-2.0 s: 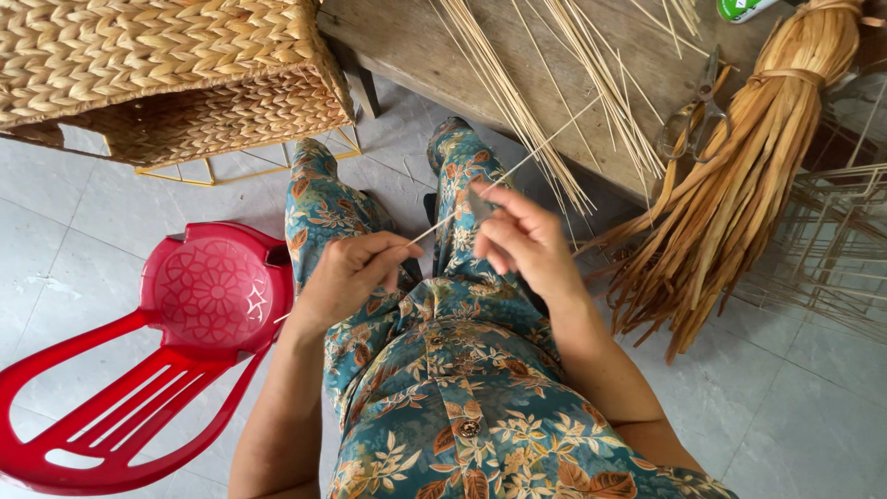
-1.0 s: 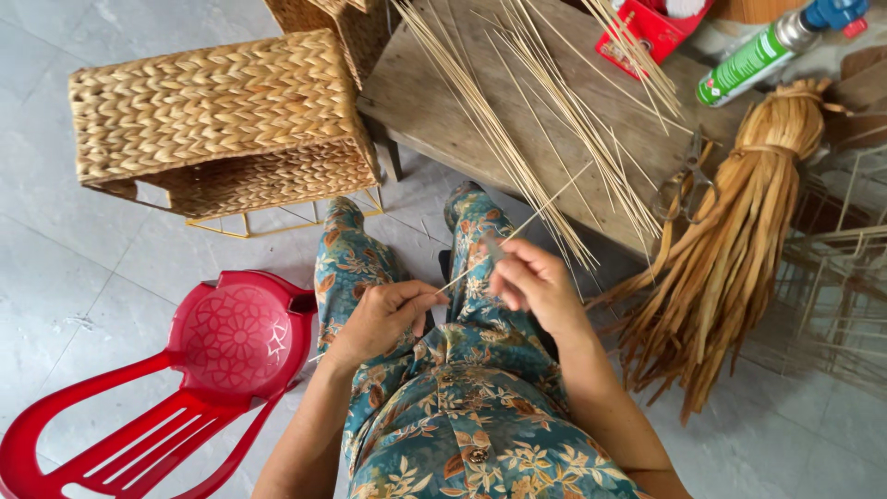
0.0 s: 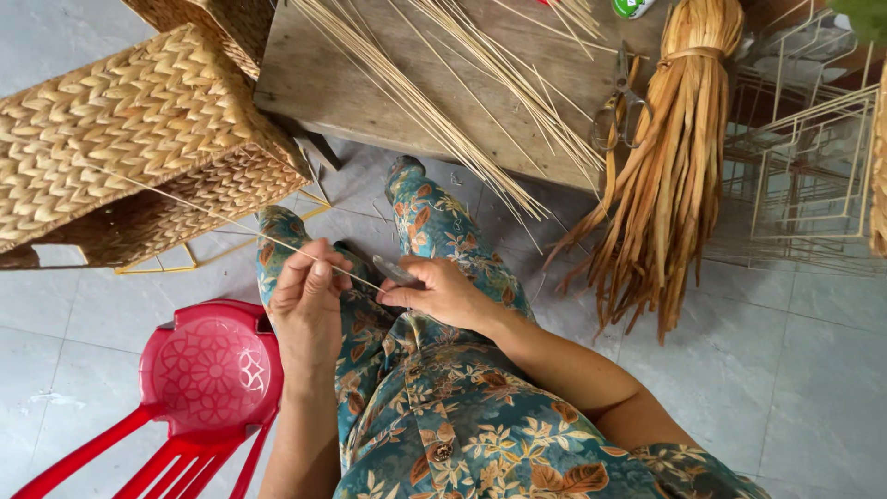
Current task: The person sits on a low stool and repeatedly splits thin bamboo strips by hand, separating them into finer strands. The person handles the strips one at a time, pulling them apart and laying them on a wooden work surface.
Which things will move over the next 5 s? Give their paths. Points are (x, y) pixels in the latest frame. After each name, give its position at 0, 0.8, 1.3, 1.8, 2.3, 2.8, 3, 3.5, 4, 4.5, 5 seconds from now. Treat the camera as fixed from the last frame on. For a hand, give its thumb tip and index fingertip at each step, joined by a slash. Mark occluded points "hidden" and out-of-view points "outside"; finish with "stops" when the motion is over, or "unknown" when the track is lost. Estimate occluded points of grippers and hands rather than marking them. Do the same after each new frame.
small knife with dark handle: (405, 280) (509, 186) (554, 154) (569, 123) (590, 114) (595, 113) (593, 114) (555, 80) (594, 76) (680, 71) (579, 154)
thin bamboo strip: (256, 233) (445, 125) hidden hidden hidden hidden hidden hidden hidden hidden hidden
thin bamboo strip: hidden hidden hidden hidden hidden hidden hidden hidden (560, 74) (620, 99) (532, 159)
left hand: (321, 268)/(322, 248) (327, 256)/(333, 245) (322, 252)/(326, 241) (316, 250)/(319, 240) (310, 248)/(314, 238) (304, 247)/(308, 236) (303, 246)/(307, 236) (305, 247)/(308, 235) (305, 247)/(308, 236) (301, 245)/(305, 235) (415, 254)/(414, 232)
right hand: (386, 298)/(386, 290) (490, 193)/(480, 180) (515, 136)/(519, 131) (541, 112)/(557, 104) (567, 97)/(568, 99) (565, 100)/(568, 98) (562, 104)/(562, 102) (536, 68)/(546, 72) (559, 74)/(557, 73) (659, 15)/(660, 12) (549, 121)/(549, 118)

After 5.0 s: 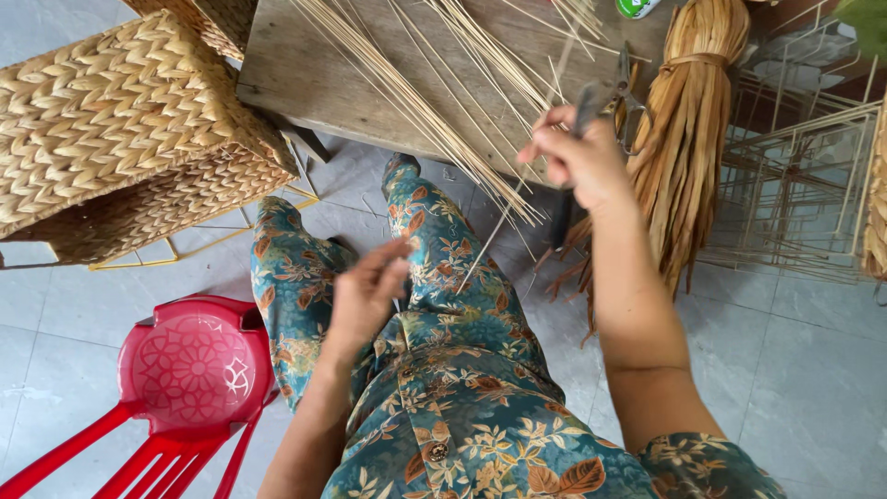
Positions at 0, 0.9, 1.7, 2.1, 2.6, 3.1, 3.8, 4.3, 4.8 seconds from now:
small knife with dark handle: (572, 166) (509, 243) (569, 210) (667, 198) (656, 207) (576, 154) (578, 236) (565, 205) (569, 145)
thin bamboo strip: (525, 169) (454, 173) (555, 139) (594, 122) (581, 101) stops
thin bamboo strip: hidden hidden hidden hidden hidden (518, 103) (508, 152) (493, 138) hidden
left hand: (404, 268)/(404, 243) (457, 274)/(464, 266) (459, 270)/(461, 250) (366, 277)/(372, 263) (346, 277)/(353, 264) (350, 277)/(355, 259) (371, 270)/(377, 256) (328, 272)/(335, 258) (331, 275)/(338, 260)
right hand: (542, 132)/(542, 128) (461, 233)/(459, 233) (536, 207)/(536, 214) (614, 199)/(622, 194) (609, 194)/(620, 187) (545, 132)/(553, 129) (540, 221)/(535, 217) (530, 199)/(530, 203) (537, 138)/(547, 136)

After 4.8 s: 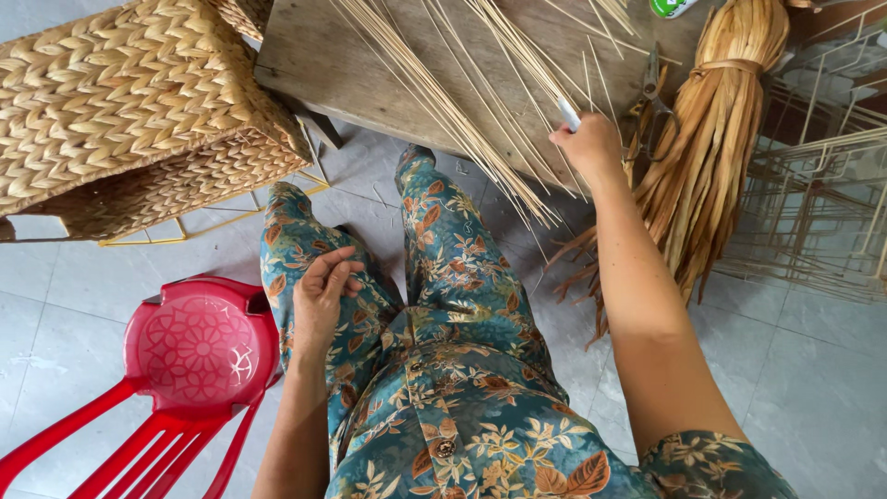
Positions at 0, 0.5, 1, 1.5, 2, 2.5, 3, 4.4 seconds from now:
small knife with dark handle: (588, 147) (600, 136) (576, 134) (581, 127) (575, 145) (590, 113) (609, 123) (507, 256)
thin bamboo strip: hidden hidden hidden hidden hidden hidden (553, 80) (392, 169)
left hand: (343, 264)/(350, 250) (346, 264)/(352, 249) (348, 265)/(353, 250) (348, 266)/(354, 250) (348, 265)/(354, 248) (346, 267)/(351, 250) (347, 268)/(352, 250) (357, 194)/(344, 156)
right hand: (555, 137)/(566, 136) (568, 131)/(564, 126) (541, 126)/(545, 123) (550, 125)/(553, 117) (537, 142)/(534, 134) (566, 97)/(578, 94) (575, 104)/(576, 98) (468, 271)/(469, 270)

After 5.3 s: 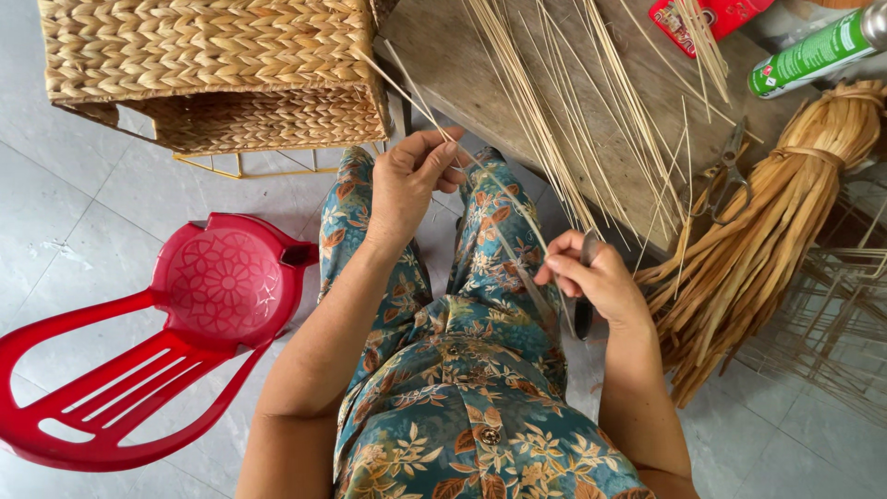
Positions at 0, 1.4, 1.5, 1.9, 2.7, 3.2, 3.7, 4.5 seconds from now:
small knife with dark handle: (586, 284) (576, 182) (572, 182) (589, 222) (679, 319) (625, 198) (651, 178) (679, 206)
thin bamboo strip: (478, 166) (516, 221) (510, 220) (490, 196) (493, 212) hidden hidden hidden
left hand: (450, 145)/(458, 134) (515, 227)/(526, 210) (510, 220)/(518, 204) (485, 191)/(498, 176) (437, 152)/(444, 146) (428, 173)/(433, 160) (387, 197)/(394, 187) (393, 198)/(400, 189)
right hand: (552, 258)/(550, 258) (506, 161)/(512, 155) (506, 162)/(514, 165) (537, 195)/(543, 202) (646, 296)/(646, 280) (591, 180)/(600, 184) (625, 158)/(644, 160) (645, 193)/(645, 192)

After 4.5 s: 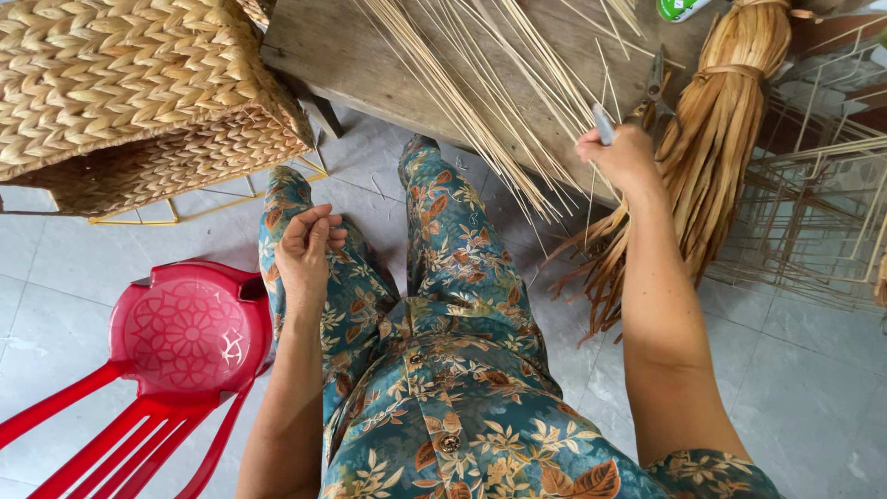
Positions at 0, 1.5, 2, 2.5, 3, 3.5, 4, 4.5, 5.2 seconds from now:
small knife with dark handle: (617, 154) (624, 159) (519, 272) (519, 280) (481, 269) (472, 267) (456, 281) (463, 295) (526, 266)
thin bamboo strip: hidden (562, 110) (338, 182) (315, 224) (336, 187) (391, 113) (502, 157) (541, 174) (512, 231)
left hand: (323, 220)/(328, 208) (337, 217)/(342, 203) (298, 158)/(305, 119) (139, 169)/(131, 127) (343, 201)/(341, 168) (349, 246)/(362, 236) (393, 288)/(404, 280) (397, 313)/(403, 307) (360, 341)/(369, 333)
right hand: (581, 149)/(580, 148) (586, 156)/(582, 147) (475, 273)/(469, 270) (485, 282)/(478, 282) (448, 263)/(442, 262) (465, 256)/(445, 235) (448, 271)/(430, 240) (460, 285)/(442, 259) (524, 247)/(502, 234)

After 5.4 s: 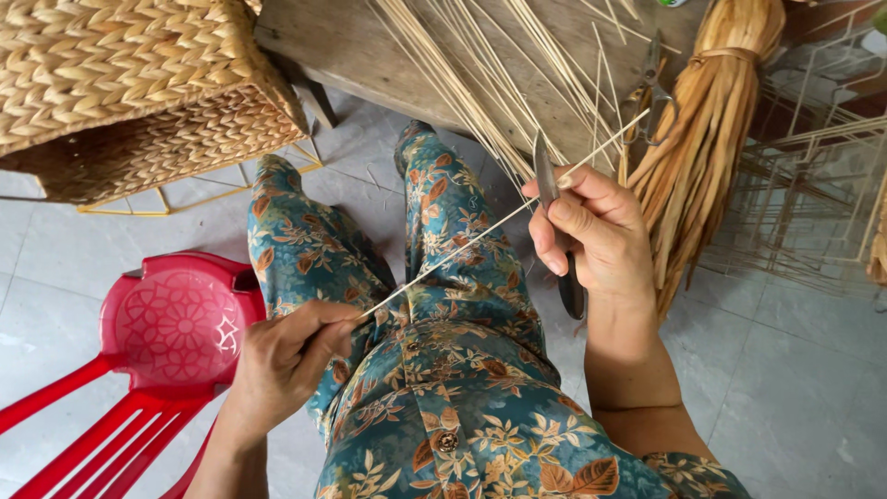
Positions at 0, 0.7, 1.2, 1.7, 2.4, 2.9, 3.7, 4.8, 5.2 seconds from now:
small knife with dark handle: (557, 222) (597, 215) (636, 243) (566, 263) (628, 174) (456, 308) (498, 207) (456, 247) (464, 244)
thin bamboo strip: (506, 218) (474, 251) (408, 149) (533, 142) (520, 188) (378, 82) (455, 161) (536, 121) (522, 136)
left hand: (342, 322)/(351, 312) (318, 336)/(325, 326) (302, 292)/(311, 286) (400, 262)/(410, 259) (387, 276)/(396, 271) (353, 198)/(353, 187) (384, 240)/(387, 216) (385, 267)/(386, 254) (375, 279)/(377, 267)
right hand: (560, 202)/(535, 189) (609, 193)/(588, 180) (633, 225)/(621, 192) (557, 253)/(546, 197) (639, 130)/(632, 100) (439, 299)/(411, 291) (500, 180)/(485, 132) (446, 235)/(422, 223) (456, 229)/(435, 216)

